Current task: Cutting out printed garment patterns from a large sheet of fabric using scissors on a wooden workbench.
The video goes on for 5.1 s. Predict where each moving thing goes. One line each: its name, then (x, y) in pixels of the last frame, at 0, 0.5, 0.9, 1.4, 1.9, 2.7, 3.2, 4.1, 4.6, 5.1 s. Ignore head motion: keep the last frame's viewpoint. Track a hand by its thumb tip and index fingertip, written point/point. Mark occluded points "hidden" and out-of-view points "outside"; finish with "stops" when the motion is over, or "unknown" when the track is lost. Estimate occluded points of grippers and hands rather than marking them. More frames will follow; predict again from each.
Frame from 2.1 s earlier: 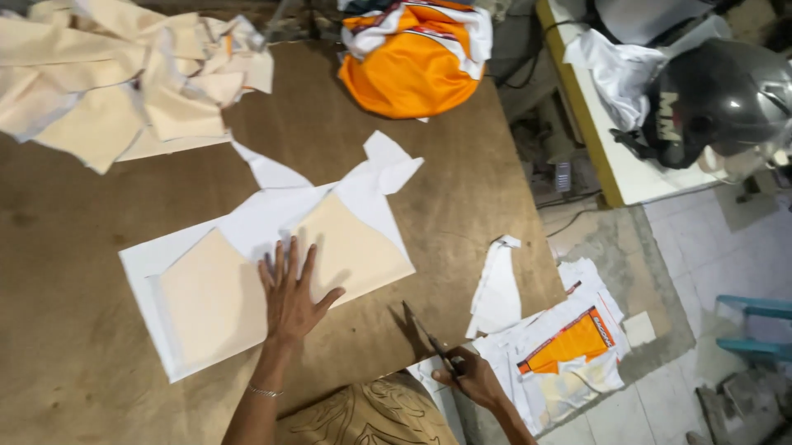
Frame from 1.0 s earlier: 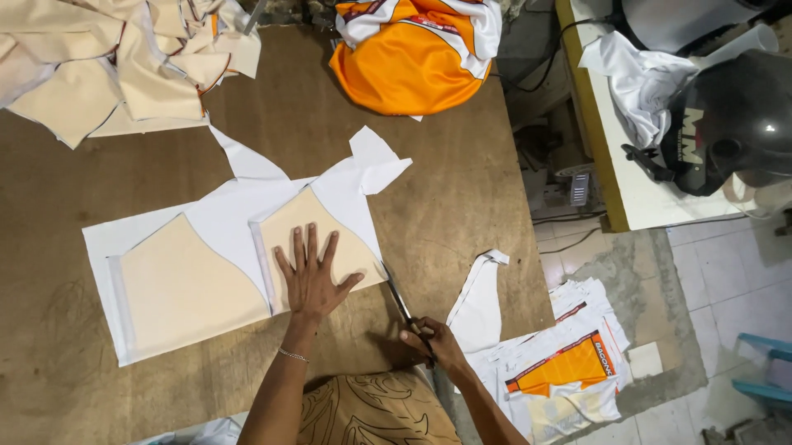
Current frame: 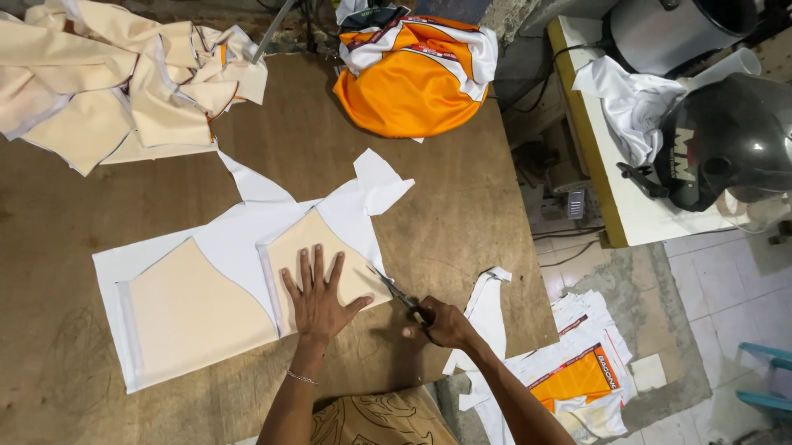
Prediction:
black-handled scissors: (405, 298) (403, 277) (386, 268) (367, 266) (349, 255) (460, 214) (413, 276) (360, 272) (346, 284) (350, 292)
beige printed fabric panel: (319, 266) (322, 265) (321, 264) (314, 266) (309, 266) (319, 273) (320, 335) (323, 344) (318, 350) (326, 353)
left hand: (372, 300)/(341, 251) (374, 300)/(331, 250) (375, 301)/(325, 250) (371, 301)/(324, 251) (375, 301)/(323, 249) (375, 299)/(338, 253) (370, 381)/(356, 322) (370, 378)/(360, 331) (370, 377)/(358, 329) (359, 370)/(359, 343)
right hand: (407, 327)/(419, 312) (402, 302)/(412, 284) (389, 290)/(397, 278) (368, 293)/(373, 269) (333, 282)/(352, 268) (443, 214)/(445, 230) (425, 300)/(423, 289) (383, 294)/(373, 264) (364, 313)/(363, 277) (364, 318)/(374, 292)

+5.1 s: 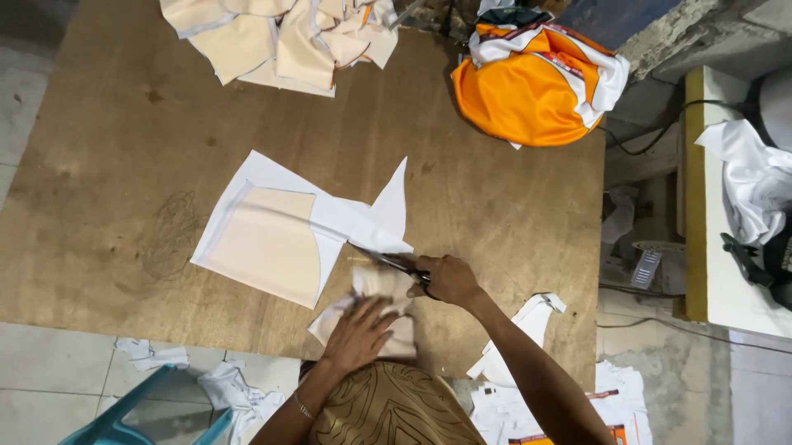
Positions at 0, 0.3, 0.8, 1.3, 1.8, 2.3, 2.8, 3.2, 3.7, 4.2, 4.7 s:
black-handled scissors: (403, 266) (463, 265) (464, 279) (374, 363) (328, 363) (330, 370) (346, 354) (347, 359) (352, 358) (347, 342) (352, 346)
beige printed fabric panel: (369, 309) (361, 167) (304, 68) stops
white fabric sheet with beige panel: (264, 237) (264, 237) (294, 271) (285, 266) (277, 266) stops
left hand: (391, 338)/(399, 314) (339, 194)/(329, 190) (313, 278)/(284, 266) (292, 262)/(265, 229) (317, 302)/(314, 255) (317, 305)/(313, 255) (322, 314)/(316, 256) stops
right hand: (408, 294)/(424, 275) (462, 284)/(470, 272) (455, 305)/(456, 298) (355, 387)/(372, 381) (315, 385)/(321, 383) (313, 386)/(328, 394) (327, 374)/(345, 373) (329, 385)/(346, 385) (334, 386)/(354, 386) (321, 366)/(346, 359) (347, 378)/(354, 362)

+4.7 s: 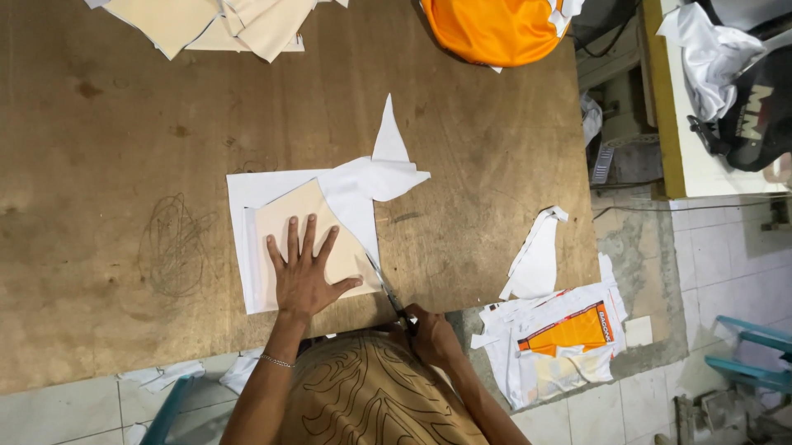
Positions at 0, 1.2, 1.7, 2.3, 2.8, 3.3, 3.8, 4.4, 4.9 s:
black-handled scissors: (394, 300) (394, 292) (389, 283) (389, 267) (375, 256) (352, 242) (336, 230) (426, 221) (400, 278)
white fabric sheet with beige panel: (306, 240) (305, 240) (304, 241) (308, 241) (307, 242) (304, 242) (297, 243) (277, 233) (274, 230)
pointed white fabric offcut: hidden hidden hidden hidden hidden hidden (377, 175) (442, 180) (514, 233)
left hand: (360, 282)/(337, 225) (363, 283)/(336, 226) (362, 283)/(337, 225) (364, 282)/(326, 218) (365, 283)/(320, 217) (354, 277)/(319, 219) (362, 284)/(318, 219) (301, 311)/(317, 239) (296, 238)/(269, 219)
right hand: (399, 330)/(399, 314) (384, 326)/(401, 307) (378, 314)/(395, 301) (395, 294)/(396, 281) (369, 281)/(383, 271) (333, 271)/(353, 264) (312, 249)/(334, 246) (423, 221)/(418, 228) (407, 288)/(409, 300)

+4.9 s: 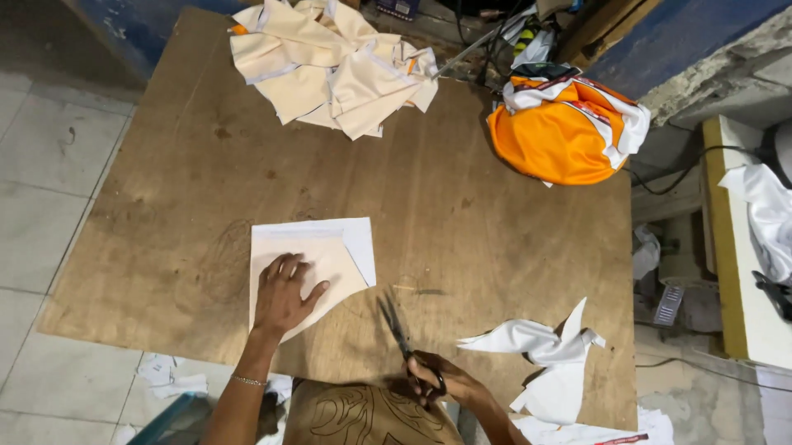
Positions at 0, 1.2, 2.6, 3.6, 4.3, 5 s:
black-handled scissors: (405, 346) (386, 312) (360, 281) (394, 299) (370, 315) (366, 281)
white fabric sheet with beige panel: (309, 269) (303, 265) (304, 264) (286, 253) (280, 255) (277, 263)
left hand: (324, 280)/(309, 260) (327, 288)/(317, 248) (329, 290)/(316, 249) (291, 279)/(305, 239) (316, 274)/(295, 229) (322, 284)/(293, 235)
right hand: (408, 357)/(408, 373) (372, 341)/(393, 330) (356, 306)/(369, 298) (376, 302)/(380, 312) (362, 335)/(374, 329) (359, 312)/(380, 293)

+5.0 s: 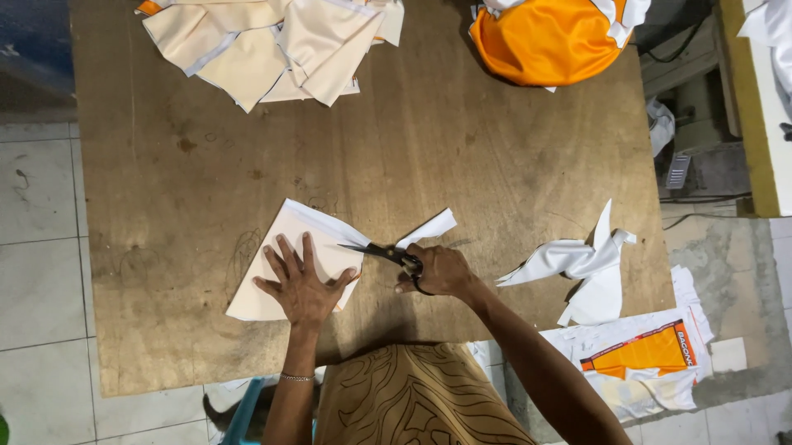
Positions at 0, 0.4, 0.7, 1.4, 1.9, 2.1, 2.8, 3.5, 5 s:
black-handled scissors: (394, 255) (392, 254) (372, 245) (346, 237) (341, 241) (394, 292) (590, 343) (585, 192) (615, 163)
white fabric sheet with beige panel: (301, 265) (300, 263) (297, 265) (294, 267) (291, 273) (263, 280) (238, 49) stops
thin white fabric strip: hidden hidden hidden hidden (332, 221) (332, 221) (531, 218) hidden hidden
large orange and white printed fabric: (552, 37) (552, 37) (552, 37) (552, 37) (552, 37) (552, 37) (552, 37) (552, 37) (604, 70)
left hand: (352, 272)/(307, 234) (353, 271)/(306, 233) (352, 272)/(305, 233) (355, 269)/(294, 232) (324, 272)/(301, 248) (248, 246)/(249, 252) (563, 294)/(554, 244) (489, 104)/(478, 99) (593, 59)/(583, 65)
right hand: (397, 287)/(410, 261) (394, 289)/(409, 260) (375, 277)/(392, 253) (353, 260)/(362, 247) (337, 270)/(347, 259) (392, 307)/(403, 314) (573, 342)/(583, 363) (578, 212)/(590, 196) (646, 117)/(644, 127)

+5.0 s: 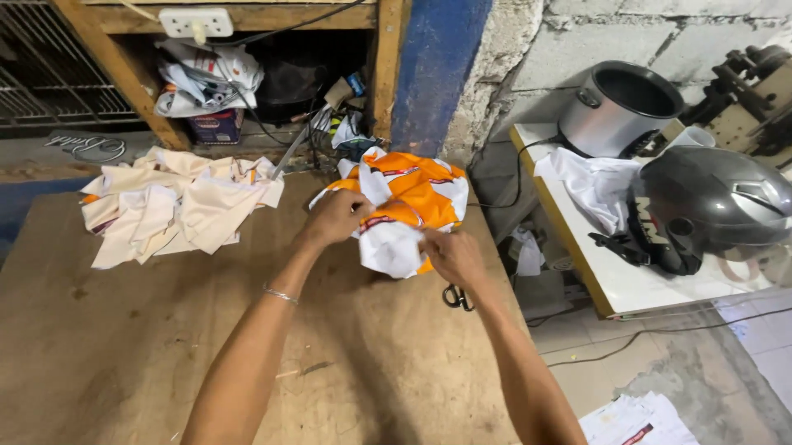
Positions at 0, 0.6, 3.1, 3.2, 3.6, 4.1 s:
large orange and white printed fabric: (398, 210) (384, 223) (168, 358) (186, 348) (256, 329) (218, 387)
white fabric bundle with orange stripes: hidden (299, 205) (385, 154) (386, 173) stops
left hand: (372, 203)/(371, 208) (400, 187)/(396, 172) (215, 348)/(203, 320) (247, 322)/(229, 282) (237, 363)/(211, 340) outside
right hand: (422, 240)/(428, 247) (452, 200)/(442, 197) (386, 171)/(399, 149) (334, 269)/(347, 244) (397, 337)/(400, 331) (449, 320)/(456, 314)

